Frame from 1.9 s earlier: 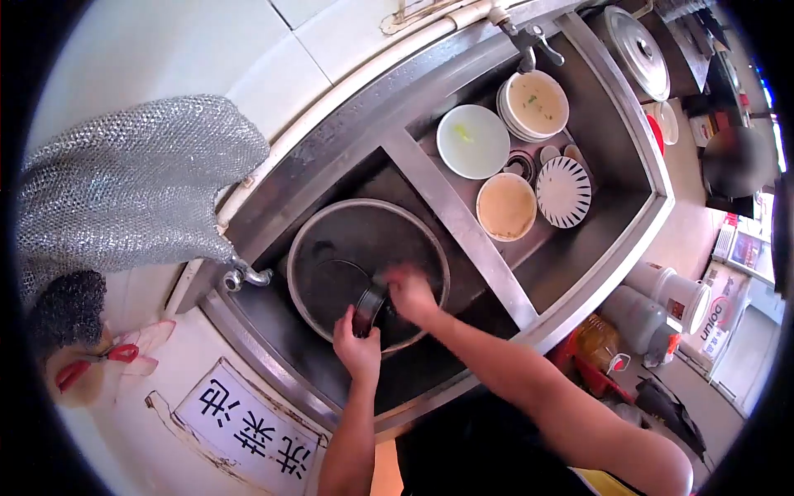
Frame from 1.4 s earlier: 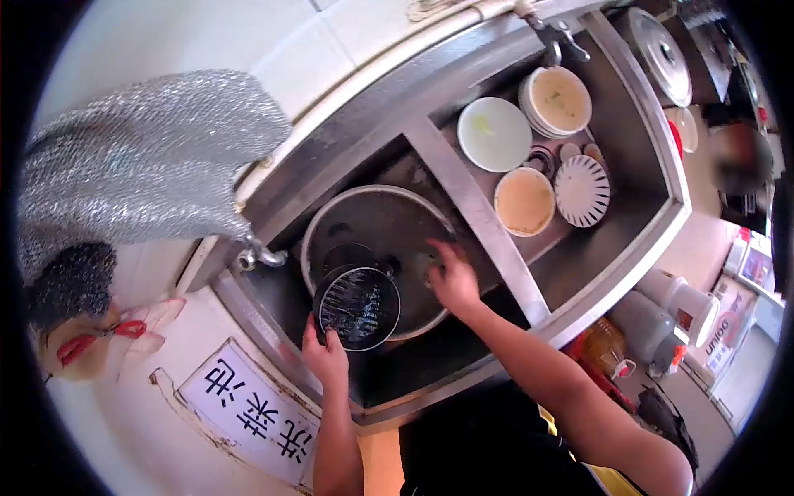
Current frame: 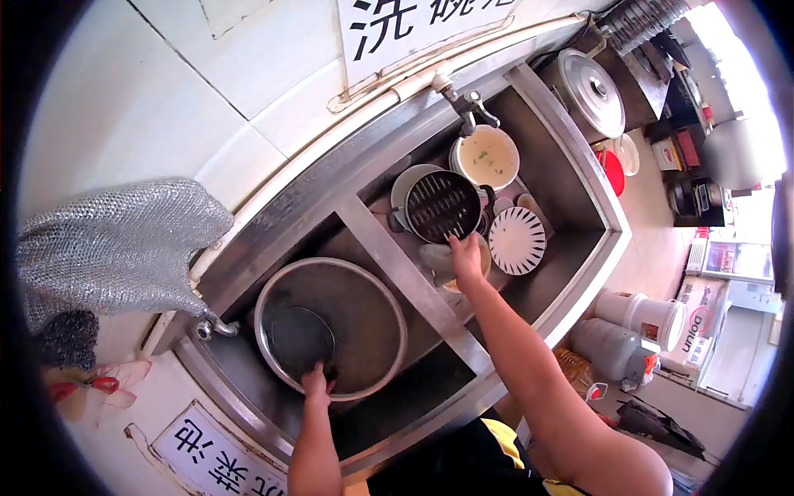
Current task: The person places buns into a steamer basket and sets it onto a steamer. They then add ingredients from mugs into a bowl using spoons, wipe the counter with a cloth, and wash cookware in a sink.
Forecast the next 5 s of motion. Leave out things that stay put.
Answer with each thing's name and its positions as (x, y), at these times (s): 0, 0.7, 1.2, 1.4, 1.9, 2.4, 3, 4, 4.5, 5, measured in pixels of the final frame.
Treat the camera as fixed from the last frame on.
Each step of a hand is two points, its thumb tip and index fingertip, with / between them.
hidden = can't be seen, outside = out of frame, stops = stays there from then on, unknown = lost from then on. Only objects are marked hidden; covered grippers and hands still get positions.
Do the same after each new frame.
black slotted two-handled pan: (301, 342) (315, 346) (317, 346) (312, 346) (323, 347) (313, 345) (326, 346) (335, 353) (325, 346) (316, 336)
small gray dishcloth: (437, 258) (294, 347) (298, 355) (319, 333) (295, 345) (333, 336) hidden hidden (324, 324) (352, 325)
left hand: (318, 361)/(315, 363) (290, 368)/(285, 367) (289, 356)/(288, 364) (285, 354)/(285, 360) (286, 357)/(289, 364) (283, 357)/(282, 363) (292, 354)/(291, 364) (297, 358)/(298, 356) (291, 355)/(292, 361) (307, 363)/(295, 358)
right hand: (451, 239)/(470, 229) (315, 354)/(309, 342) (313, 364)/(305, 356) (326, 349)/(315, 340) (309, 361)/(301, 355) (327, 352)/(324, 346) (308, 328)/(308, 323) (311, 358)/(309, 352) (327, 340)/(323, 331) (354, 326)/(356, 317)

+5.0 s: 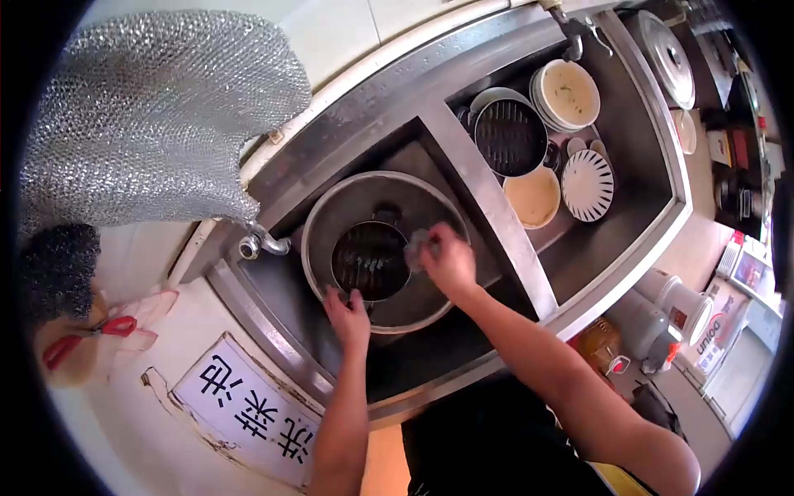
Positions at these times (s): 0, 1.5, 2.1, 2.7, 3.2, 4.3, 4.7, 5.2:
black slotted two-handled pan: (371, 260) (366, 291) (354, 285) (364, 280) (353, 277) (366, 289) (367, 296) (376, 290)
small gray dishcloth: (417, 249) (358, 240) (372, 280) (339, 275) (354, 306) (379, 283) (386, 261) (407, 257)
left hand: (359, 290)/(344, 284) (347, 337)/(340, 297) (329, 330)/(328, 289) (337, 329)/(332, 291) (331, 324)/(328, 289) (373, 333)/(366, 312) (379, 337)/(375, 317) (370, 322)/(362, 309)
right hand: (420, 251)/(422, 241) (357, 268)/(355, 252) (376, 293)/(370, 278) (349, 284)/(348, 268) (357, 309)/(354, 289) (380, 324)/(364, 311) (383, 293)/(373, 282) (412, 268)/(409, 247)

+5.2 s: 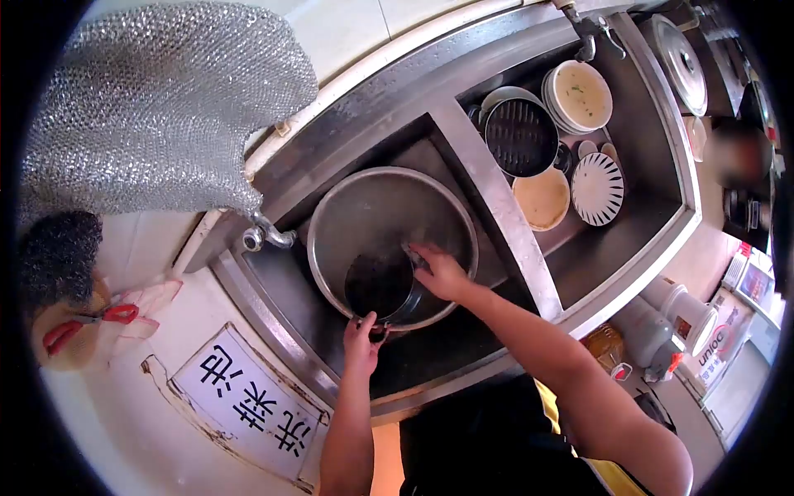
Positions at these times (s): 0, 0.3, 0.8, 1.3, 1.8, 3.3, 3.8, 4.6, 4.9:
black slotted two-handled pan: (381, 286) (374, 295) (362, 289) (370, 276) (360, 298) (523, 136) stops
black slotted two-handled pan: hidden hidden hidden hidden hidden (390, 260) (370, 268) (384, 274) (365, 262)
small gray dishcloth: (413, 254) (405, 242) (354, 263) (384, 239) (430, 225) (390, 271) (383, 282) (357, 260) (390, 264)
left hand: (373, 318)/(366, 305) (370, 327)/(351, 312) (378, 310)/(340, 280) (363, 301)/(349, 284) (333, 340)/(312, 317) (367, 280)/(352, 271) (340, 283)/(334, 284) (337, 278)/(337, 284) (328, 273)/(323, 276)
right hand: (418, 265)/(415, 245) (403, 253)/(404, 237) (378, 296)/(368, 287) (384, 276)/(380, 262) (408, 283)/(412, 231) (400, 292)/(388, 279) (381, 294)/(378, 286) (357, 288)/(354, 280) (385, 283)/(382, 278)

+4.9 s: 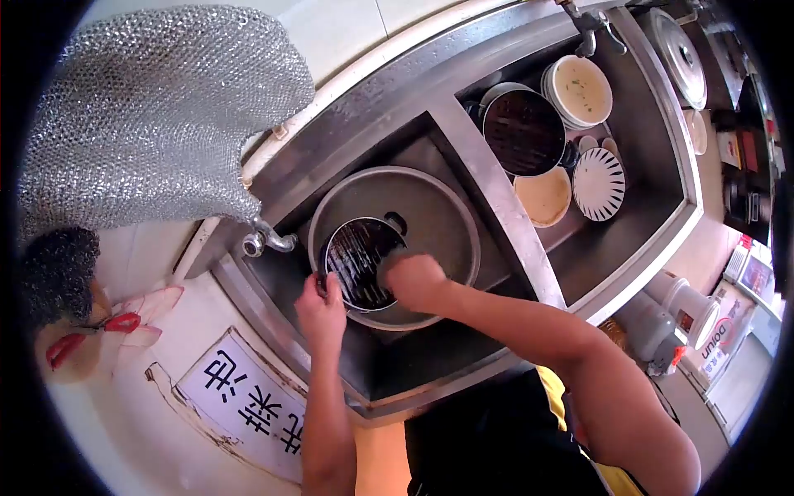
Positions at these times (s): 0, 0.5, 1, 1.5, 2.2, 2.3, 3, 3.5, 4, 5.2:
black slotted two-handled pan: (367, 263) (372, 262) (382, 275) (367, 273) (355, 267) (357, 268) (346, 267) (361, 266) (363, 262) (391, 294)
small gray dishcloth: (392, 264) (350, 286) (348, 288) (358, 248) (357, 241) (359, 249) (333, 271) (382, 233) (397, 230) (379, 255)
left hand: (330, 275)/(324, 278) (327, 274)/(330, 279) (334, 277)/(339, 285) (333, 283)/(328, 285) (318, 280)/(313, 281) (318, 282)/(311, 281) (352, 300)/(324, 270) (362, 290)/(336, 261) (349, 290)/(338, 280) (391, 318)/(377, 277)
right hand: (387, 283)/(385, 279) (368, 288)/(355, 279) (361, 273)/(352, 265) (372, 260)/(365, 253) (372, 273)/(367, 263) (372, 263)/(370, 251) (352, 274)/(355, 267) (366, 266)/(359, 255) (399, 239)/(399, 227) (380, 257)/(386, 248)

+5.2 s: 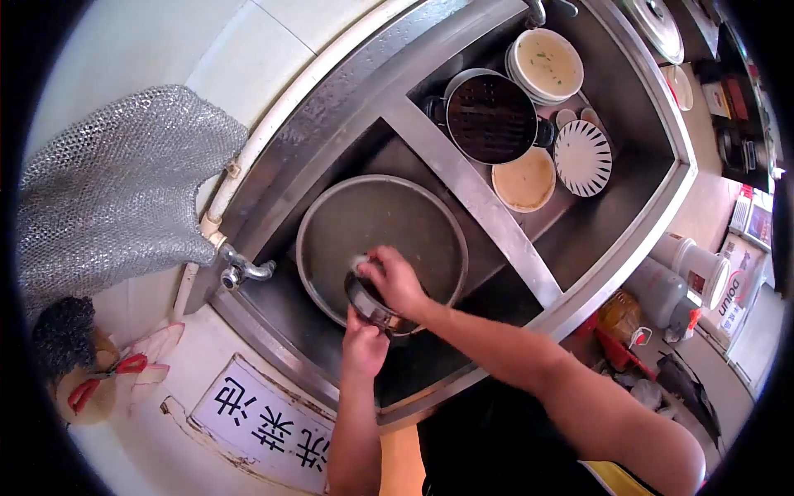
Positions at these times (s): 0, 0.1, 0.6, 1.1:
black slotted two-handled pan: (378, 304) (378, 297) (368, 295) (362, 300)
small gray dishcloth: (363, 265) (350, 287) (346, 292) (371, 260)
left hand: (381, 328)/(363, 289) (387, 336)/(364, 298) (368, 344)/(352, 312) (358, 350)/(343, 318)
right hand: (362, 269)/(368, 258) (356, 290)/(359, 274) (360, 298)/(358, 281) (372, 278)/(372, 262)

